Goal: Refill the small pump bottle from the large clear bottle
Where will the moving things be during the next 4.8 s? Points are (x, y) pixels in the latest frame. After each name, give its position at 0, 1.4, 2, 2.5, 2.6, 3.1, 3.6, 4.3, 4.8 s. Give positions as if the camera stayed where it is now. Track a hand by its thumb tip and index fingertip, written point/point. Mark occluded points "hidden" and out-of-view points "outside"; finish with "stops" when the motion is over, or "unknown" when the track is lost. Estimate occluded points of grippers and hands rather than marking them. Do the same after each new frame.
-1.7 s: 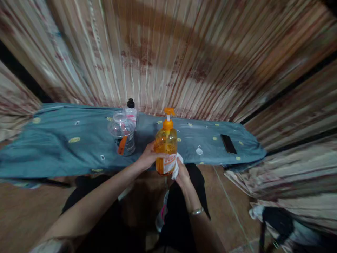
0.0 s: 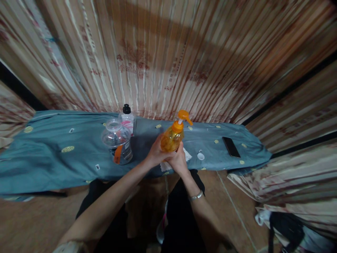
orange pump bottle: (173, 136) (205, 122) (201, 124) stops
white tissue: (176, 160) (179, 155) (169, 161) (163, 162) stops
small clear bottle with pink label: (127, 122) (127, 122) (127, 122) (127, 122) (127, 122) (127, 122) (127, 122) (130, 121) (178, 146)
black bottle cap: (126, 109) (126, 109) (126, 109) (126, 109) (126, 109) (126, 109) (126, 109) (131, 109) (194, 134)
left hand: (175, 152)/(169, 133) (165, 169)/(168, 152) (154, 173)/(158, 157) (99, 148)/(96, 141) (108, 147)/(92, 132) (130, 152)/(115, 138) (129, 152)/(118, 140) (125, 158)/(110, 142) (143, 174)/(147, 170)
right hand: (163, 155)/(175, 138) (191, 139)/(200, 135) (169, 155)/(181, 147) (171, 154)/(171, 150) (170, 152)/(169, 148) (195, 155)/(200, 149) (194, 154)/(201, 149) (126, 122)/(134, 113) (181, 142)/(188, 138)

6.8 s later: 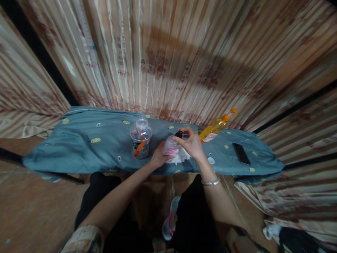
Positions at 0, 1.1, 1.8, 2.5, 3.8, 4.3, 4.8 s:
large clear bottle with orange and black label: (141, 138) (141, 138) (141, 138) (141, 138) (141, 138) (141, 138) (148, 130)
small clear bottle with pink label: (172, 146) (171, 147) (172, 147) (172, 146) (183, 145) stops
black bottle cap: (179, 134) (179, 136) (186, 129) (219, 160) stops
left hand: (175, 156)/(170, 146) (175, 156)/(170, 146) (174, 156)/(169, 146) (172, 158)/(169, 144) (148, 156)/(141, 161) (146, 154)/(136, 141) unknown
right hand: (173, 137)/(178, 132) (174, 139)/(179, 131) (181, 132)/(181, 126) (218, 162)/(220, 159) (177, 155)/(183, 148) (173, 164)/(177, 157) (139, 135)/(151, 122)

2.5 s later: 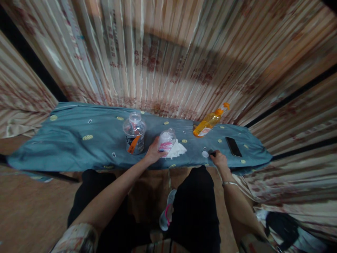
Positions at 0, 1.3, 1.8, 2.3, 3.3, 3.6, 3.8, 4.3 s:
large clear bottle with orange and black label: (135, 134) (135, 134) (135, 134) (141, 125) (150, 126) (146, 128) (144, 130) (143, 131)
small clear bottle with pink label: (167, 141) (178, 140) (178, 140) (178, 140) (177, 139) (175, 136) stops
left hand: (166, 153)/(164, 140) (142, 151)/(135, 157) (141, 150)/(130, 137) unknown
right hand: (212, 155)/(214, 153) (172, 150)/(178, 143) (168, 158)/(171, 151) (132, 130)/(145, 117) (172, 144)/(179, 136) stops

